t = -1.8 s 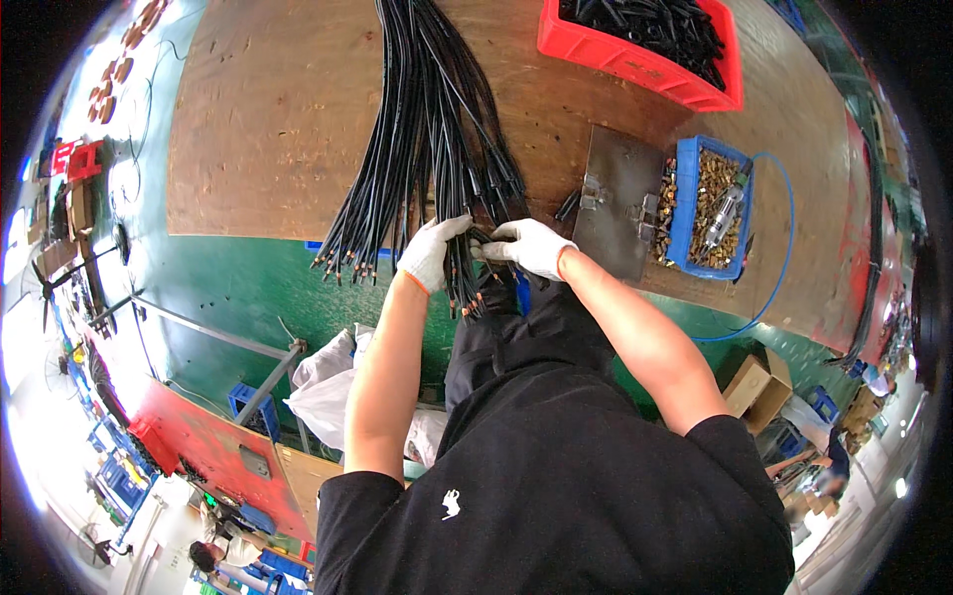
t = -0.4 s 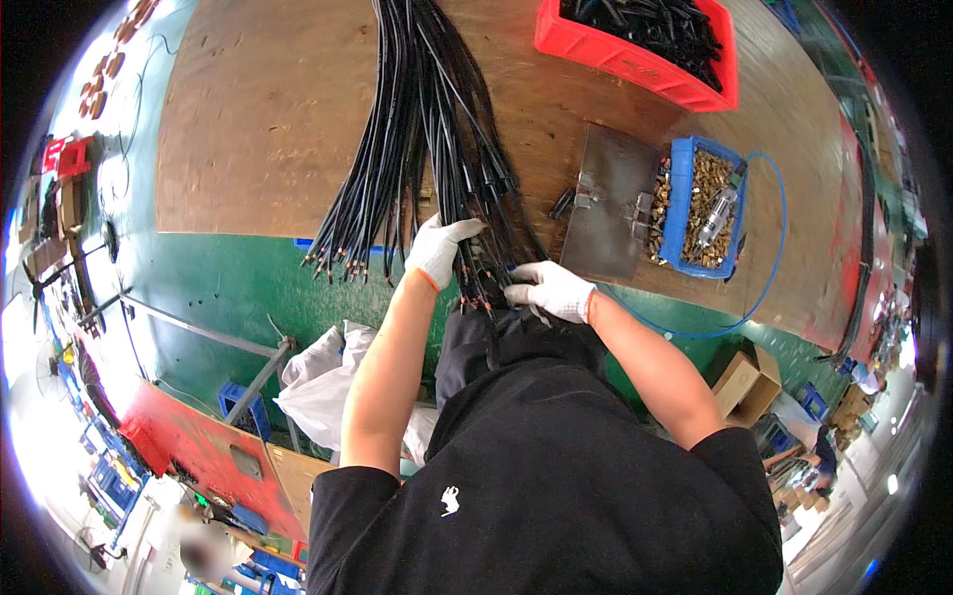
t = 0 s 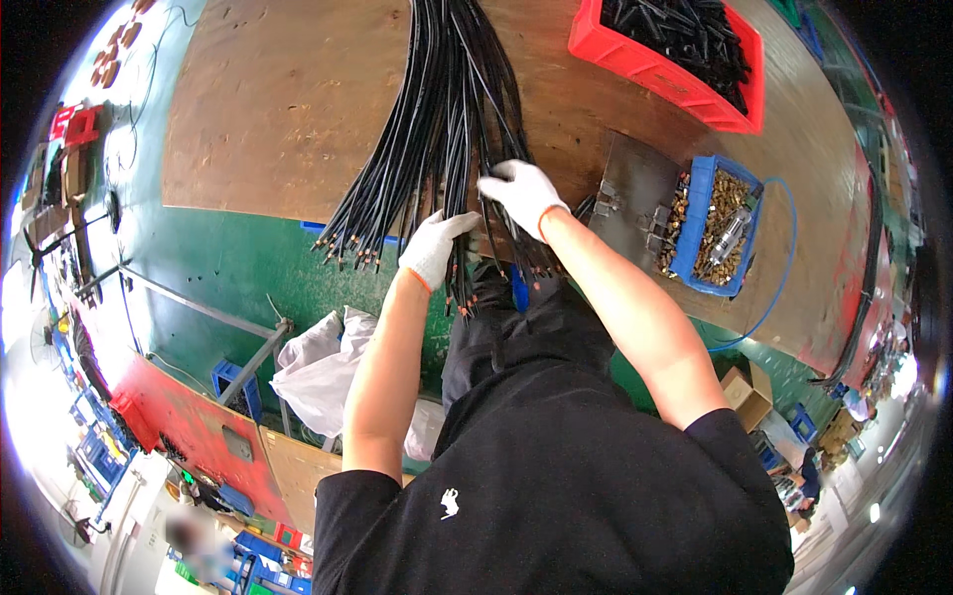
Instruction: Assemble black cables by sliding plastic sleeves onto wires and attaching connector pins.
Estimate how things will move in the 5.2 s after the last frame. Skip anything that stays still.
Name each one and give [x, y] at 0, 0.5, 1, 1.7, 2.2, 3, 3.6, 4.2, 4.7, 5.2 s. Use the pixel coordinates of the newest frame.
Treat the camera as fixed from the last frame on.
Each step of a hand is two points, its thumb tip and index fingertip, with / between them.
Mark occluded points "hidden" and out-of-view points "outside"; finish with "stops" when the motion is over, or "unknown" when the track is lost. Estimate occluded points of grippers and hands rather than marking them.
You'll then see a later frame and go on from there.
handful of black plastic sleeves: [527, 288] [518, 273] [509, 258] [561, 311] [553, 312] [531, 297] [509, 187] [537, 247] [528, 272] [525, 291]
left hand: [473, 213]/[475, 217] [482, 221]/[482, 216] [470, 218]/[479, 217] [489, 216]/[488, 213] [494, 215]/[492, 212] [498, 220]/[495, 215] [467, 215]/[477, 218] [468, 213]/[480, 215] [479, 212]/[488, 219] [486, 221]/[493, 219]
right hand: [483, 184]/[494, 175] [485, 206]/[488, 207] [502, 260]/[497, 249] [557, 306]/[547, 292] [549, 328]/[551, 310] [520, 295]/[527, 286] [505, 156]/[498, 162] [528, 245]/[523, 227] [520, 284]/[517, 263] [520, 306]/[517, 285]

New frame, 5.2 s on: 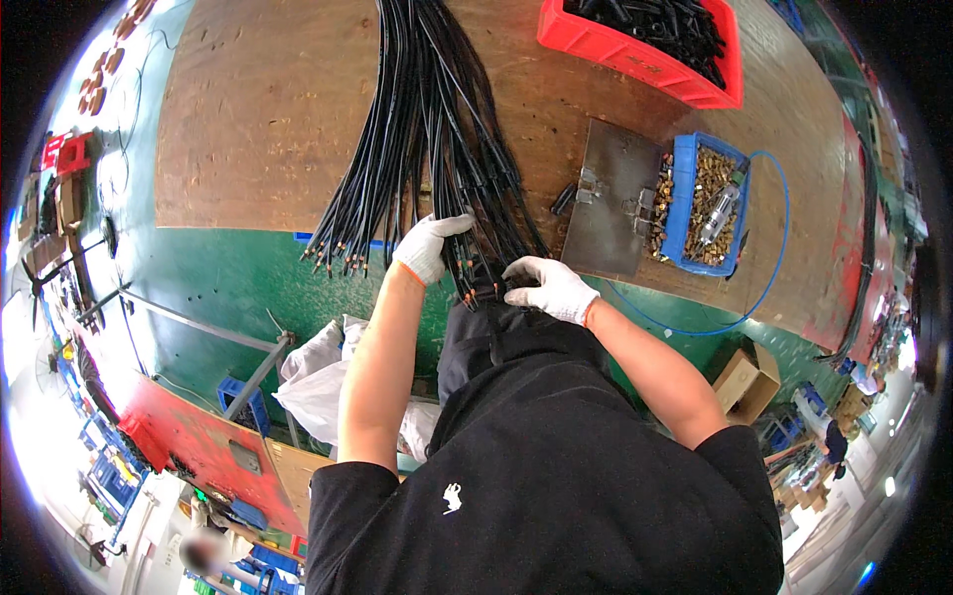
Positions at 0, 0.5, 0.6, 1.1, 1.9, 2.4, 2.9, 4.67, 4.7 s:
handful of black plastic sleeves: [514, 284] [522, 293] [522, 293] [510, 269] [471, 195] hidden hidden hidden hidden
left hand: [469, 217]/[476, 214] [471, 217]/[472, 211] [471, 216]/[472, 210] [472, 218]/[474, 209] [453, 211]/[461, 215] [439, 211]/[444, 221] [438, 208]/[447, 207] [445, 210]/[442, 214] [448, 209]/[442, 214]
right hand: [509, 299]/[505, 279] [518, 310]/[518, 287] [517, 312]/[517, 288] [506, 279]/[511, 260] [469, 172]/[466, 150] [468, 256]/[452, 239] [480, 228]/[477, 197] [485, 170]/[484, 165] [507, 172]/[507, 167]

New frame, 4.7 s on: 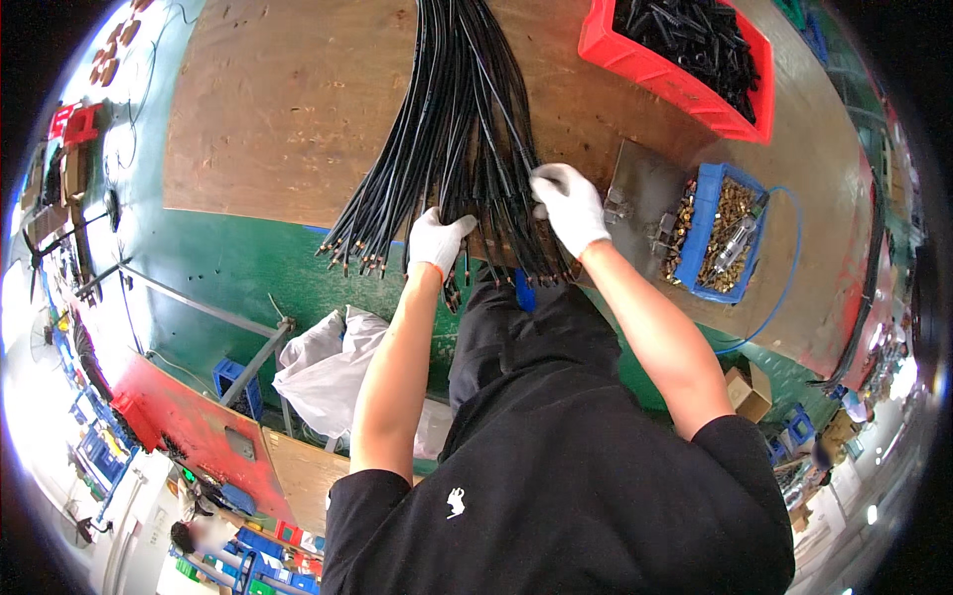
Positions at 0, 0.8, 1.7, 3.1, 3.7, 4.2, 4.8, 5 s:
bundle of black cables: [459, 125] [470, 118] [472, 126] [472, 113] [477, 89] [464, 79] [469, 80] [475, 75]
pair of black plastic sleeves: [598, 217] [582, 205] [533, 284] hidden hidden hidden hidden hidden
left hand: [481, 212]/[473, 216] [473, 207]/[473, 203] [504, 207]/[497, 208] [475, 194]/[472, 208] [455, 194]/[468, 209] stops
right hand: [546, 184]/[545, 178] [573, 217]/[583, 193] [535, 306]/[529, 275] [505, 168]/[508, 160] [719, 103]/[750, 91] [674, 16]/[703, 32] [668, 29]/[690, 24] [686, 29]/[697, 22]

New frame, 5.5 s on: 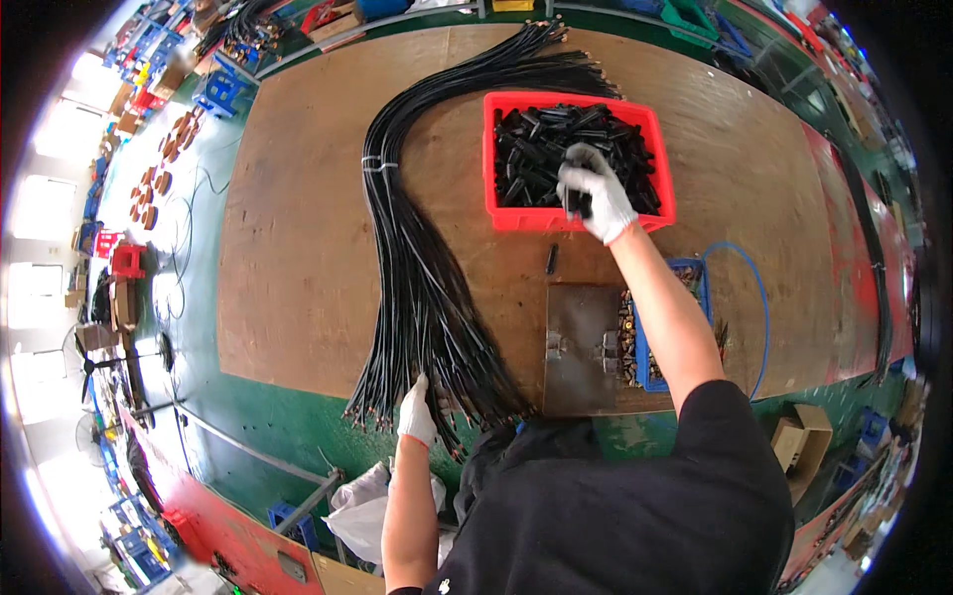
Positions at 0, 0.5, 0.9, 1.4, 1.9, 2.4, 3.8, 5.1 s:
handful of black plastic sleeves: [575, 193] [496, 376] [495, 368] [479, 363] [511, 391] [532, 414] [526, 419] [492, 395]
left hand: [421, 375]/[436, 379] [455, 361]/[459, 364] [457, 363]/[460, 359] [460, 369]/[465, 361] [450, 373]/[455, 373] [462, 373]/[465, 372] [478, 368]/[478, 370] [463, 372]/[467, 376]
right hand: [564, 174]/[568, 156] [493, 372]/[473, 358] [482, 362]/[480, 333] [460, 365]/[464, 352] [498, 392]/[505, 378] [517, 430]/[522, 415] [511, 428]/[512, 412] [474, 396]/[474, 395]

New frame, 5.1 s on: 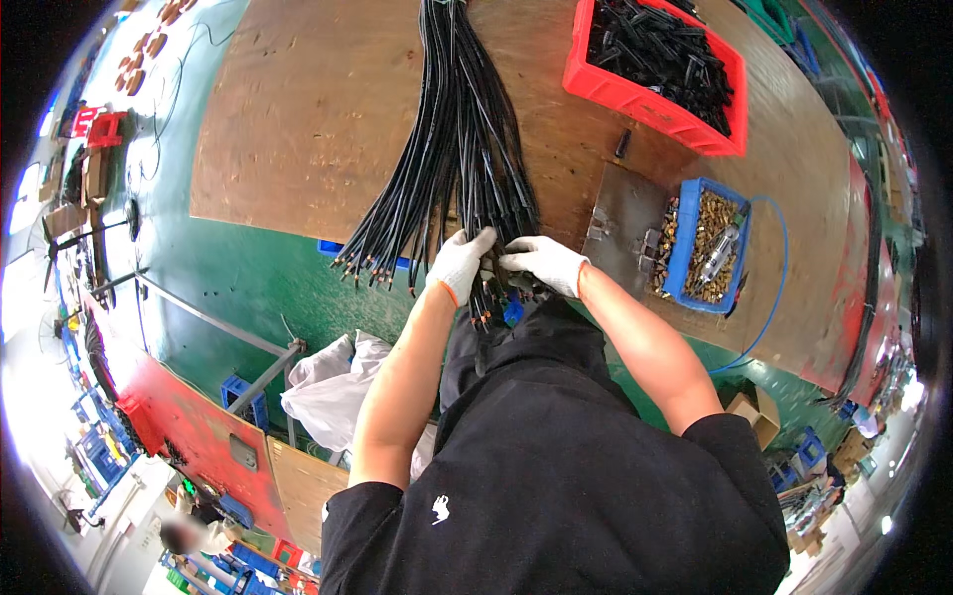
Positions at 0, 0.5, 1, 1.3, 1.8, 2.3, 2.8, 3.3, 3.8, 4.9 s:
handful of black plastic sleeves: [521, 263] [552, 287] [578, 307] [588, 309] [585, 303] [534, 236] [543, 233] [566, 286] [576, 309] [512, 201]
left hand: [493, 231]/[494, 237] [495, 231]/[495, 229] [509, 225]/[509, 230] [507, 224]/[506, 227] [516, 225]/[514, 228] [492, 222]/[502, 234] [485, 227]/[496, 232] [507, 228]/[512, 228] [510, 229]/[511, 225] [487, 232]/[495, 240]
right hand: [502, 260]/[498, 261] [536, 292]/[535, 277] [568, 322]/[566, 305] [578, 323]/[577, 305] [576, 315]/[574, 297] [514, 233]/[514, 228] [526, 218]/[522, 196] [558, 301]/[558, 277] [569, 324]/[565, 294] [498, 179]/[497, 186]

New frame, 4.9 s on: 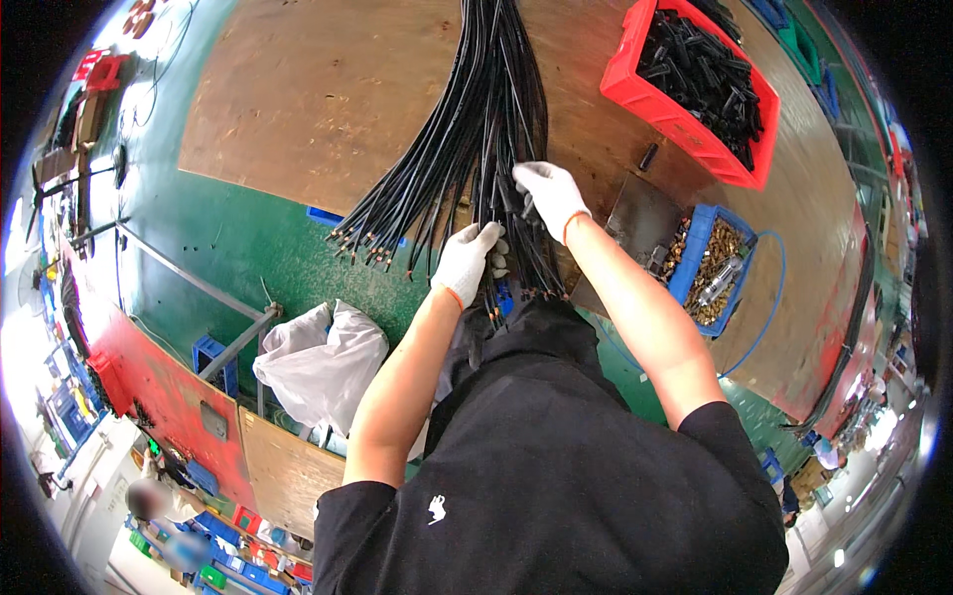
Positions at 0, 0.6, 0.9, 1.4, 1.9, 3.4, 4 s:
handful of black plastic sleeves: [526, 196] [533, 237] [553, 253] [568, 299] [568, 308] [557, 285] [578, 301]
left hand: [497, 226]/[503, 234] [504, 222]/[510, 223] [498, 221]/[504, 219] [517, 220]/[517, 227] [528, 222]/[527, 226] [513, 225]/[520, 230] [532, 216]/[535, 221]
right hand: [515, 171]/[511, 178] [532, 228]/[530, 220] [555, 239]/[552, 236] [563, 311]/[561, 287] [560, 318]/[559, 297] [549, 297]/[544, 275] [570, 316]/[568, 288]

